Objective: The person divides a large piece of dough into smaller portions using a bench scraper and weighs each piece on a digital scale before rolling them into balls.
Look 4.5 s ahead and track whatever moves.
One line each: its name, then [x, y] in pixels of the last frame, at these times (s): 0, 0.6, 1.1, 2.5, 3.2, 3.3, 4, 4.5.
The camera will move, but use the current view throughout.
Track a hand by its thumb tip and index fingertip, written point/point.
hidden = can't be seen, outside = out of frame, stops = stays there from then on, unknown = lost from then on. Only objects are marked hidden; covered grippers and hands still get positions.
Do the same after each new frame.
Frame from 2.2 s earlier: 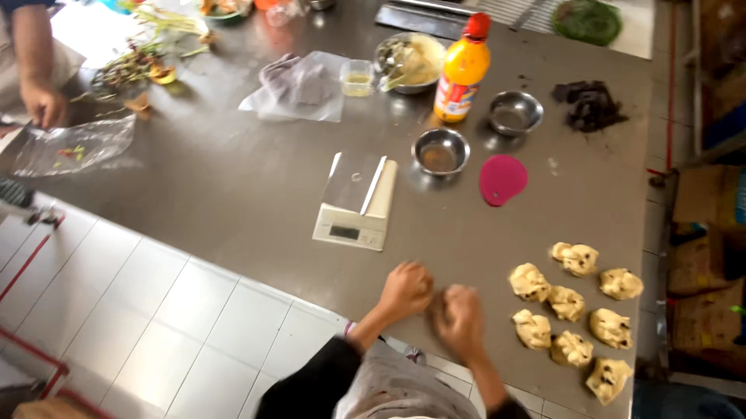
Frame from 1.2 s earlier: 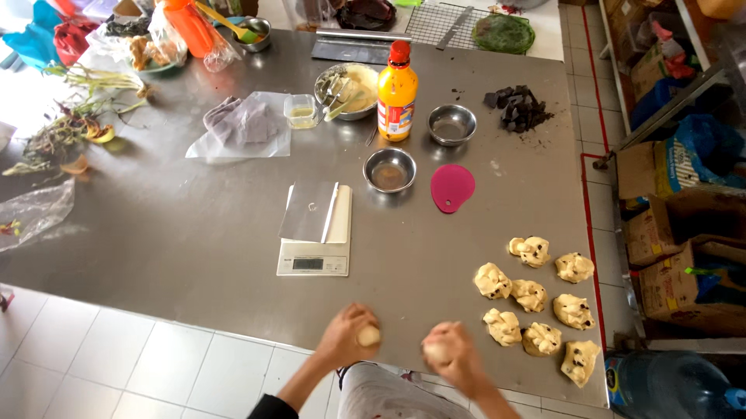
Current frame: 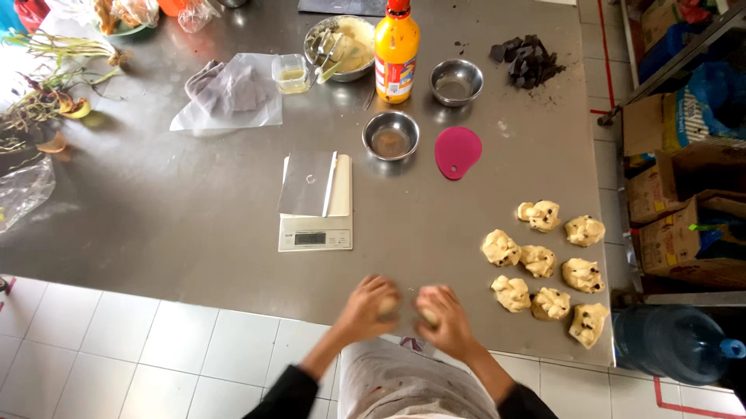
chocolate chip dough ball: [386, 306] [374, 288] [379, 272] [384, 275] [373, 302] [389, 290] [394, 282] [386, 314]
chocolate chip dough ball: [429, 314] [446, 289] [436, 286] [444, 298] [445, 305] [443, 307] [442, 292] [456, 321]
left hand: [395, 312]/[393, 296] [384, 288]/[381, 273] [391, 276]/[390, 265] [398, 284]/[390, 260] [381, 312]/[377, 280] [400, 301]/[394, 269] [408, 308]/[391, 256] [391, 336]/[395, 283]
right hand: [416, 322]/[421, 306] [433, 290]/[445, 275] [422, 287]/[431, 267] [428, 300]/[437, 280] [431, 308]/[438, 289] [426, 308]/[432, 287] [424, 304]/[433, 273] [437, 333]/[444, 309]

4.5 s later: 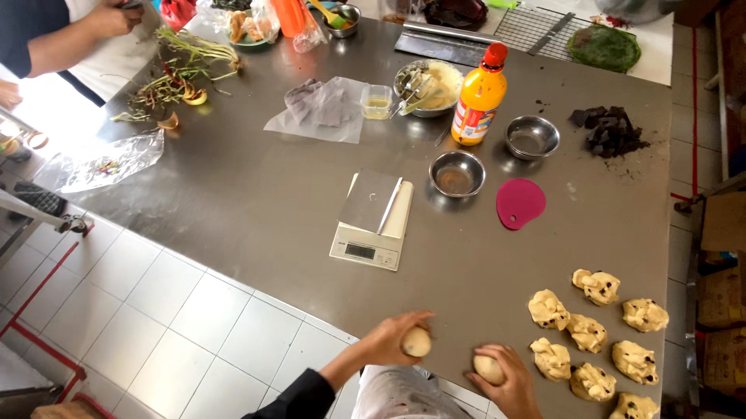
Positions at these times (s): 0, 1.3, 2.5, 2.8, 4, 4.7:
chocolate chip dough ball: [416, 341] [512, 250] [511, 238] stops
chocolate chip dough ball: [488, 368] [551, 269] [552, 254] stops
chocolate chip dough ball: [597, 286] [597, 286] [620, 312] [435, 312] hidden [434, 315]
chocolate chip dough ball: [645, 314] [645, 314] outside [473, 326] [489, 305] [473, 337]
left hand: [419, 363]/[434, 311] [507, 272]/[524, 227] [610, 320]/[628, 307] [445, 321]/[446, 297] [457, 305]/[458, 291] [429, 330]/[429, 313]
right hand: [467, 374]/[478, 352] [541, 289]/[544, 246] outside/[653, 404] [463, 329]/[478, 308] [477, 288]/[489, 279] [463, 302]/[473, 295]

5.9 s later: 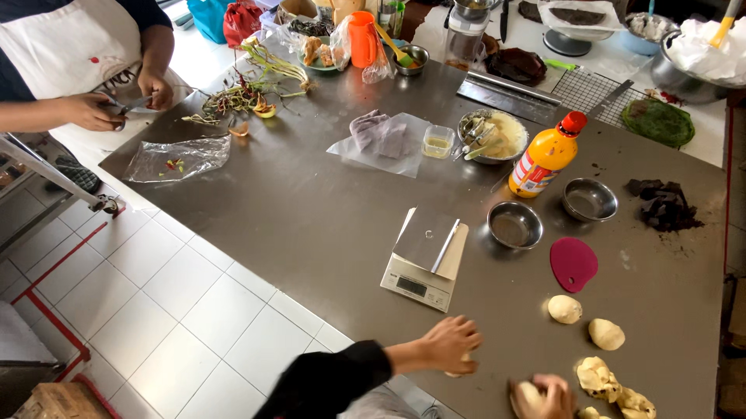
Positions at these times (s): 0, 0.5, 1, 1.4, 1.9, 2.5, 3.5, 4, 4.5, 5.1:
chocolate chip dough ball: [462, 362] [461, 357] [459, 356] [448, 366] [443, 366] [454, 353] [448, 356] [448, 355] [424, 358] [450, 347]
chocolate chip dough ball: [528, 398] [524, 393] [524, 403] [507, 416] [500, 416] [526, 393] [529, 406] [526, 396] [514, 417] [521, 386]
left hand: [474, 366]/[470, 345] [467, 368]/[468, 341] [464, 368]/[467, 343] [454, 381]/[457, 360] [451, 378]/[453, 361] [464, 362]/[466, 340] [455, 366]/[457, 346] [453, 367]/[458, 347] [428, 371]/[435, 347] [457, 358]/[462, 333]
right hand: [518, 363]/[535, 360] [514, 369]/[534, 361] [506, 393]/[527, 390] [495, 409]/[506, 397] [487, 408]/[505, 401] [508, 383]/[535, 380] [513, 392]/[536, 389] [511, 386]/[538, 381] [493, 408]/[517, 401] [509, 375]/[535, 368]

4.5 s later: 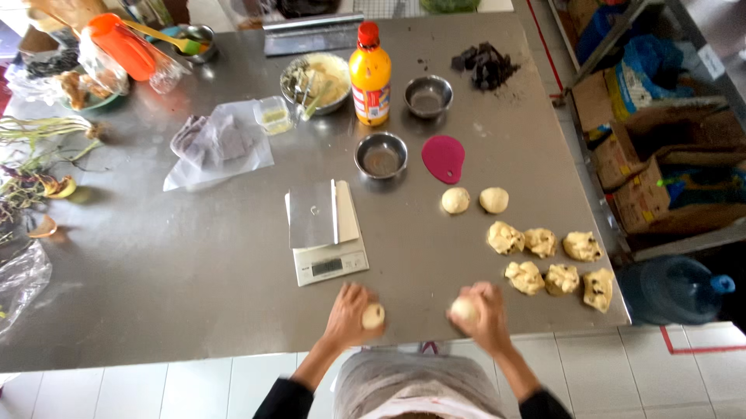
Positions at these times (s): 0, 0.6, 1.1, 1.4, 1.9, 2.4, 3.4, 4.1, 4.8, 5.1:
chocolate chip dough ball: [372, 315] [386, 292] [393, 288] [408, 310] [404, 308] [405, 314] [544, 188] [535, 189] stops
chocolate chip dough ball: [463, 310] [455, 283] [453, 281] [439, 306] [445, 306] [445, 317] [581, 189] [573, 193] stops
chocolate chip dough ball: [505, 239] [505, 239] [505, 239] [505, 239] [505, 239] [505, 239] [505, 239] [513, 241] [437, 289] [403, 311]
chocolate chip dough ball: [540, 242] [540, 242] [540, 242] [540, 242] [540, 242] [540, 242] [540, 242] [535, 244] [454, 253] [459, 304]
left hand: [381, 324]/[376, 300] [397, 296]/[389, 274] [407, 292]/[399, 266] [415, 330]/[417, 298] [410, 327]/[420, 289] [415, 327]/[421, 296] [548, 209]/[564, 169] [525, 239]/[534, 223] [424, 272]/[419, 264] [414, 311]/[409, 299]
right hand: [445, 314]/[459, 296] [443, 280]/[457, 262] [434, 279]/[450, 261] [427, 312]/[428, 292] [429, 317]/[431, 290] [426, 322]/[431, 302] [574, 207]/[574, 166] [548, 250]/[537, 226] [442, 250]/[452, 232] [452, 298]/[460, 285]

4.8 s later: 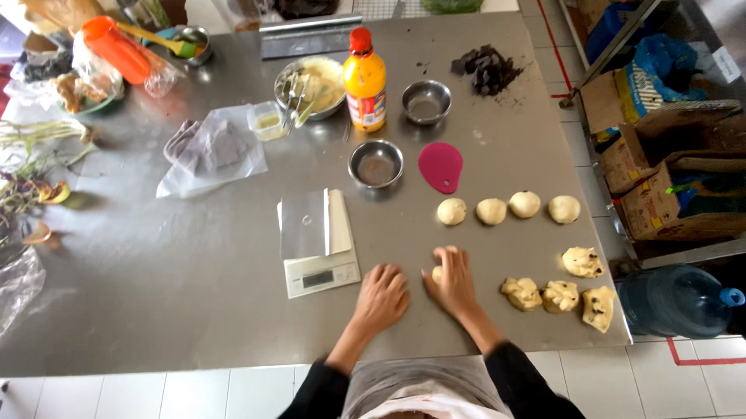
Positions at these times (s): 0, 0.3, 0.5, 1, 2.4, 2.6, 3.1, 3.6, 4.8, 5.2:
chocolate chip dough ball: [424, 310] [387, 332] [396, 302] [405, 311] hidden [395, 324] [389, 323] [386, 313] hidden [413, 280]
chocolate chip dough ball: [439, 275] [445, 327] [456, 277] [449, 281] [454, 275] [453, 332] [454, 325] [461, 313] hidden [442, 282]
left hand: [406, 296]/[401, 288] [394, 338]/[389, 325] [411, 289]/[404, 281] [423, 288]/[415, 280] [422, 282]/[418, 272] [406, 326]/[397, 314] [401, 330]/[395, 314] [398, 316]/[391, 304] [417, 308]/[415, 297] [423, 279]/[417, 267]
right hand: [425, 273]/[436, 255] [435, 323]/[443, 310] [437, 277]/[449, 263] [430, 281]/[441, 263] [439, 272]/[445, 263] [443, 325]/[448, 314] [439, 318]/[445, 305] [445, 311]/[460, 303] [424, 308]/[429, 295] [426, 277]/[437, 266]

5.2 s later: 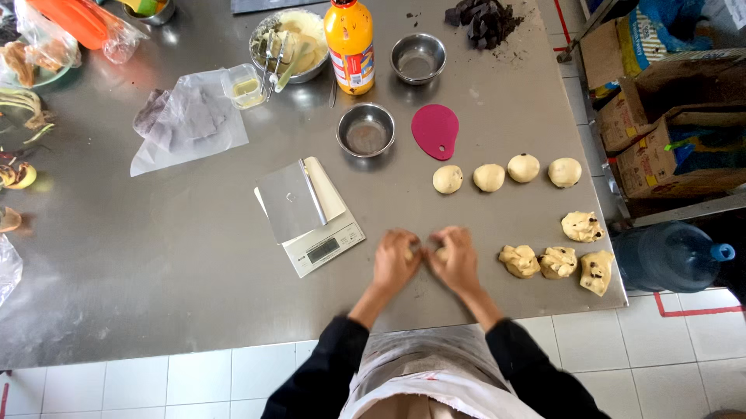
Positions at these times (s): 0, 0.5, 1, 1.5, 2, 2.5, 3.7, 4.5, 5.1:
chocolate chip dough ball: [410, 253] [408, 257] [405, 262] [402, 266] [400, 282] [389, 285] [385, 281] stops
chocolate chip dough ball: [441, 254] [438, 258] [435, 262] [432, 267] [434, 282] [439, 287] [447, 272] stops
left hand: [421, 252]/[415, 241] [415, 250]/[412, 247] [416, 263]/[409, 249] [413, 270]/[403, 251] [415, 290]/[407, 268] [402, 292]/[396, 271] [389, 300]/[398, 267] [390, 294]/[388, 263] [388, 294]/[388, 263]
right hand: [424, 250]/[434, 238] [427, 245]/[436, 237] [425, 256]/[431, 247] [422, 267]/[428, 252] [421, 284]/[428, 269] [424, 291]/[430, 271] [421, 285]/[427, 276] [401, 290]/[400, 278] [401, 286]/[404, 282]

